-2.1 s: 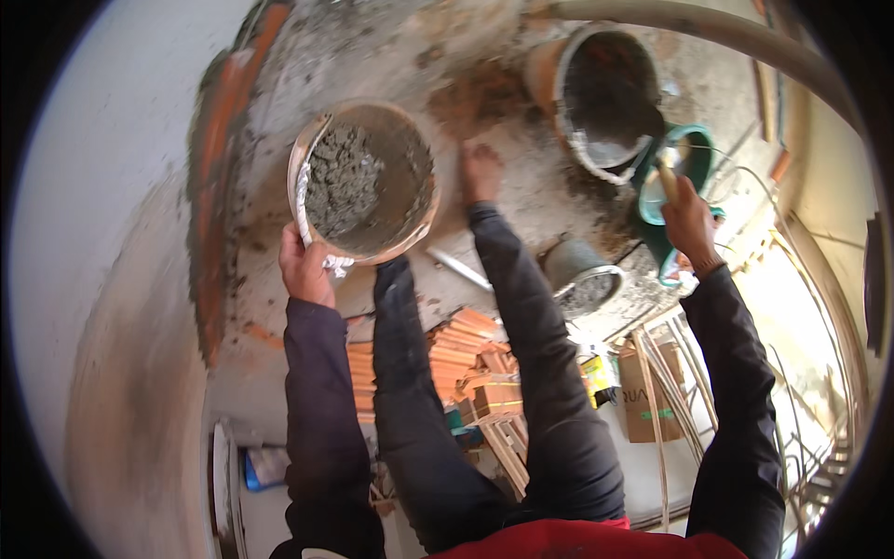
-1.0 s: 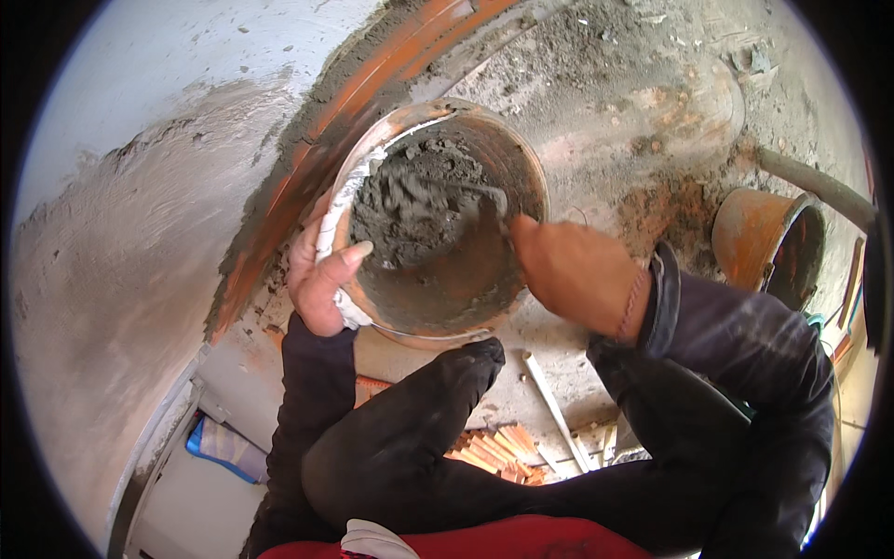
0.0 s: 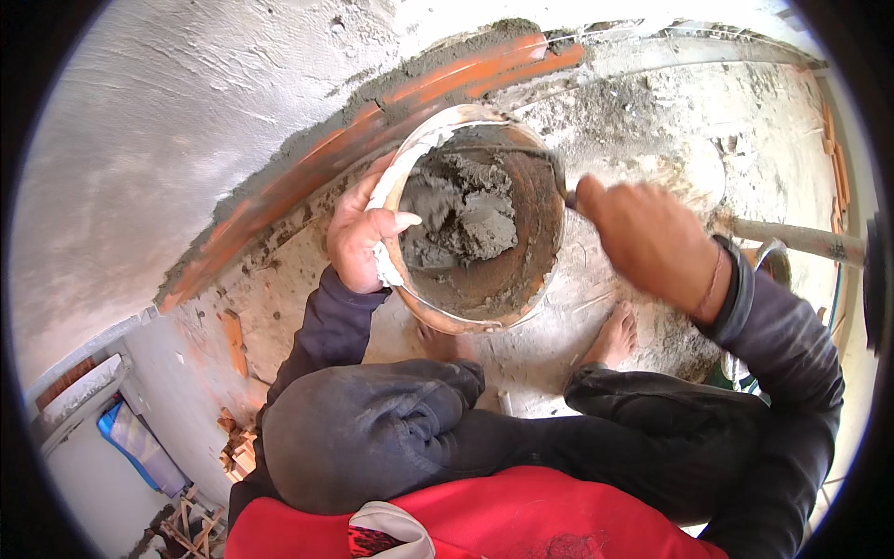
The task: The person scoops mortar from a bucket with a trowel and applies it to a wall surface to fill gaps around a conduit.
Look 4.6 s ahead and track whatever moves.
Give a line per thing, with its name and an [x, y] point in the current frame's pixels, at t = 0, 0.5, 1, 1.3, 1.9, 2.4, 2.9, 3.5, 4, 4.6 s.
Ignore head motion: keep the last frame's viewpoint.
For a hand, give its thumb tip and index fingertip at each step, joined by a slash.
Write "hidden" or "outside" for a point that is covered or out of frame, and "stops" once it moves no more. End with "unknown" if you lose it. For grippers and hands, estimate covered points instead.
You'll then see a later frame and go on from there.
orange mortar bucket with white-wrapped handle: [469, 219] [469, 210] [470, 199] [475, 198] [472, 201] [481, 218] [481, 208] [484, 210] [486, 212] [474, 205]
pointed trowel with wooden handle: [524, 151] [530, 207] [517, 205] [537, 171] [499, 209] [529, 216] [520, 240] [519, 236] [532, 200] [529, 200]
left hand: [393, 220]/[413, 155] [393, 209]/[415, 148] [400, 193]/[418, 140] [415, 194]/[438, 145] [394, 192]/[417, 136] [420, 223]/[439, 158] [409, 212]/[416, 146] [423, 209]/[441, 149] [430, 207]/[452, 149] [405, 192]/[423, 140]
right hand: [606, 210]/[609, 209] [612, 261]/[610, 255] [590, 274]/[587, 263] [608, 228]/[605, 216] [564, 262]/[566, 258] [598, 261]/[595, 255] [592, 282]/[587, 277] [567, 251]/[601, 254] [567, 232]/[597, 236] [586, 235]/[597, 218]

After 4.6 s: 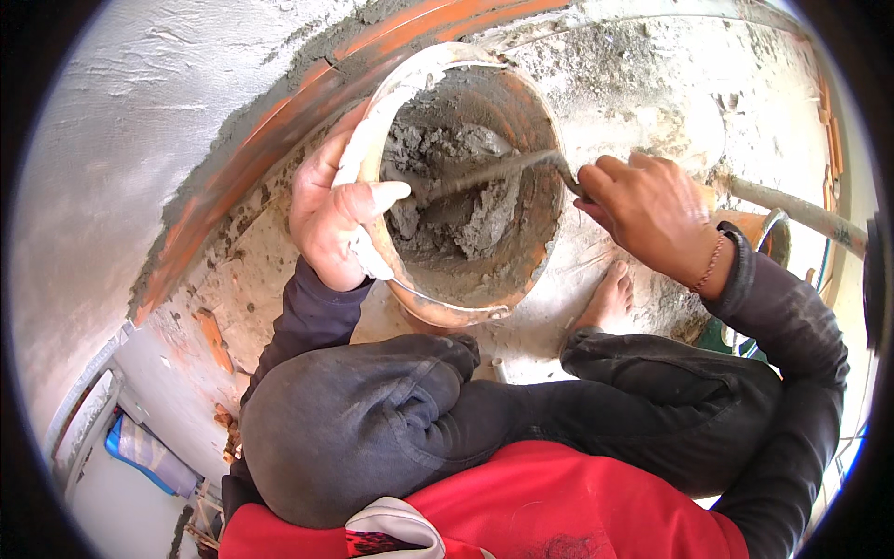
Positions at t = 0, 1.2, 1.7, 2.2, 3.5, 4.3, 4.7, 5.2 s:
orange mortar bucket with white-wrapped handle: [455, 184] [472, 197] [448, 186] [443, 200] [461, 191] [479, 187] [476, 192] [459, 194]
pointed trowel with wooden handle: [517, 165] [518, 177] [487, 169] [488, 193] [493, 155] [503, 165] [505, 140] [511, 188]
left hand: [366, 182]/[383, 105] [396, 199]/[412, 114] [354, 196]/[357, 116] [371, 211]/[392, 120] [368, 191]/[385, 111] [396, 187]/[410, 107] [414, 192]/[424, 107] [377, 197]/[402, 127]
right hand: [586, 205]/[598, 184] [587, 214]/[590, 204] [566, 205]/[561, 191] [570, 217]/[574, 211] [562, 207]/[571, 206] [576, 217]/[579, 216] [577, 184]/[587, 182] [567, 230]/[571, 217]

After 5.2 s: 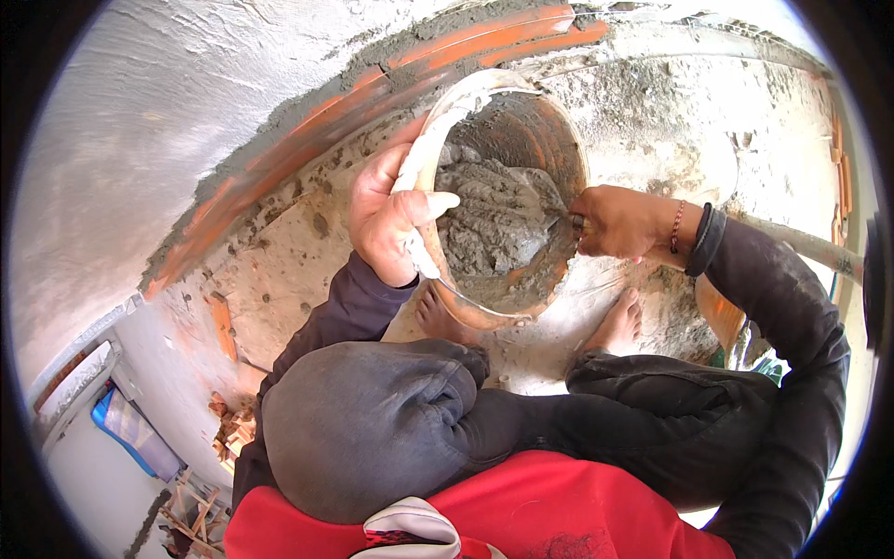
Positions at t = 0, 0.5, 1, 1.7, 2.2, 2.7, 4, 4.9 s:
pointed trowel with wooden handle: [538, 207] [530, 206] [538, 182] [538, 215] [538, 238] [528, 217] [534, 211] [617, 168]
left hand: [427, 189]/[451, 135] [421, 202]/[442, 140] [421, 209]/[436, 132] [433, 204]/[442, 130] [435, 206]/[441, 123] [436, 204]/[441, 127] [443, 218]/[450, 131] [434, 200]/[441, 127]
right hand: [586, 251]/[590, 239] [595, 239]/[592, 225] [597, 221]/[624, 226] [571, 236]/[599, 236] [578, 271]/[602, 271] [579, 256]/[599, 255] [577, 260]/[603, 262] [656, 213]/[678, 217]

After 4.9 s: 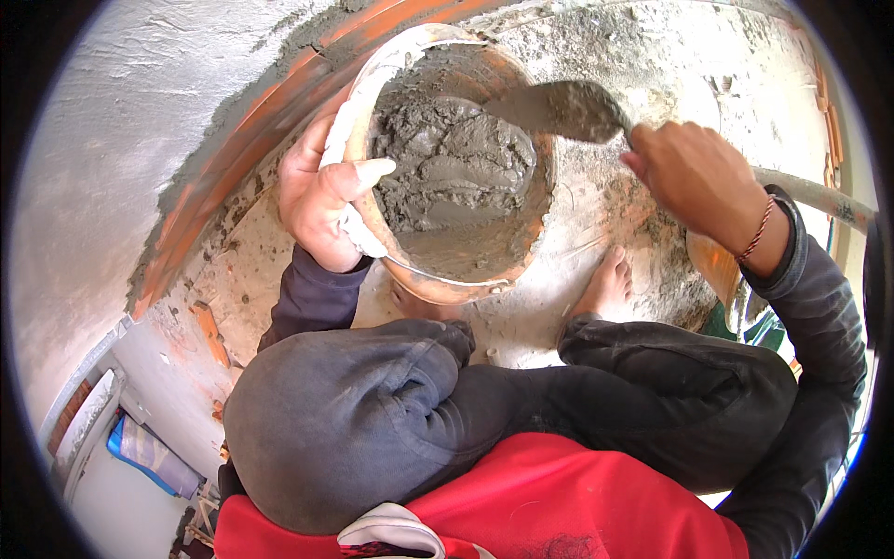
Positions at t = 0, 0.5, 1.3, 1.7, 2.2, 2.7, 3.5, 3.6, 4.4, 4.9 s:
orange mortar bucket with white-wrapped handle: [447, 164] [441, 159] [455, 171] [449, 168] [463, 167] [478, 169] [453, 158] [450, 159] [462, 155] [453, 155]
pointed trowel with wooden handle: [580, 112] [510, 148] [499, 209] [504, 201] [531, 148] [495, 150] [499, 171] [501, 168] [520, 148] [655, 48]
left hand: [361, 168]/[369, 91] [349, 166]/[366, 107] [371, 186]/[375, 98] [364, 186]/[378, 102] [388, 173]/[411, 108] [417, 173]/[438, 131] [371, 167]/[378, 84] [371, 170]/[376, 84] [384, 165]/[392, 79] [351, 169]/[355, 92]
right hand: [630, 156]/[656, 159] [580, 195]/[608, 195] [535, 245]/[550, 243] [560, 185]/[594, 219] [583, 169]/[619, 175] [556, 174]/[594, 181] [556, 205]/[559, 196] [558, 200]/[558, 187] [582, 172]/[601, 161] [696, 98]/[698, 83]

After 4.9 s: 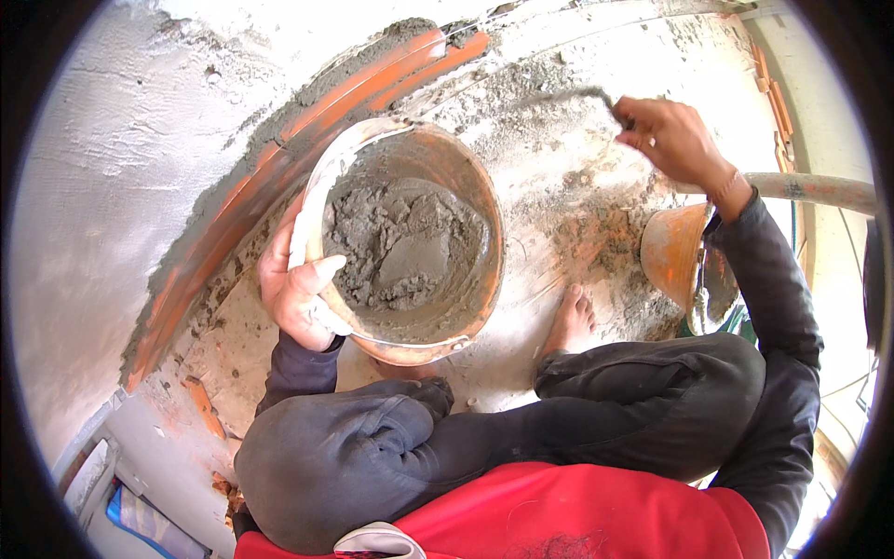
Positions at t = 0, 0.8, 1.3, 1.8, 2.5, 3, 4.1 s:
orange mortar bucket with white-wrapped handle: [401, 240] [397, 237] [400, 235] [398, 239] [406, 234] [414, 227] [397, 246]
pointed trowel with wooden handle: [576, 95] [562, 27] [574, 25] [598, 24] [556, 22] [513, 134] [451, 248]
left hand: [317, 264]/[314, 191] [304, 288]/[295, 217] [304, 281]/[294, 213] [303, 284]/[290, 220] [313, 278]/[302, 209] [354, 256]/[348, 182] [345, 254]/[354, 193]
right hand: [620, 133]/[621, 117] [596, 50]/[598, 42] [612, 51]/[613, 45] [628, 51]/[631, 46] [594, 46]/[599, 42] [594, 130]/[604, 122] [506, 239]/[517, 231]

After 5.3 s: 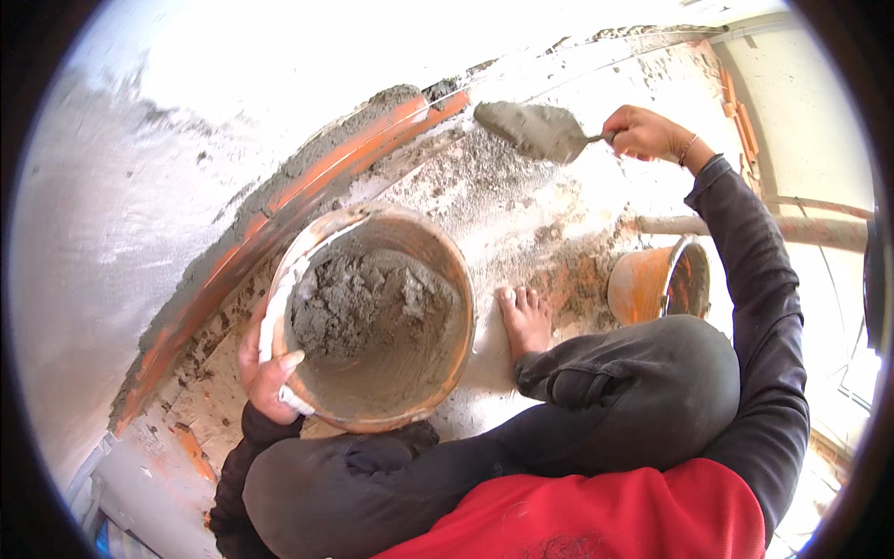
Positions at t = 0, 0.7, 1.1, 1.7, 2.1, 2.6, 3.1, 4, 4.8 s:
orange mortar bucket with white-wrapped handle: [370, 314] [386, 309] [405, 296] [401, 296] [397, 297] [406, 295] [402, 295] hidden [399, 287]
pointed trowel with wooden handle: [548, 133] [578, 83] [576, 83] [578, 90] [561, 113] [525, 118] [525, 120] [556, 76] [582, 64]
left hand: [286, 361]/[281, 293] [298, 356]/[287, 296] [322, 332]/[315, 268] [322, 329]/[317, 264] [317, 329]/[312, 265] [326, 320]/[322, 249] [320, 315]/[314, 244] unknown
right hand: [617, 144]/[618, 147] [615, 119]/[619, 115] [605, 101]/[617, 105] [612, 106]/[621, 111] [590, 117]/[601, 146] [552, 128]/[573, 153] [552, 132]/[573, 150] [596, 102]/[605, 100] [615, 82]/[621, 75]

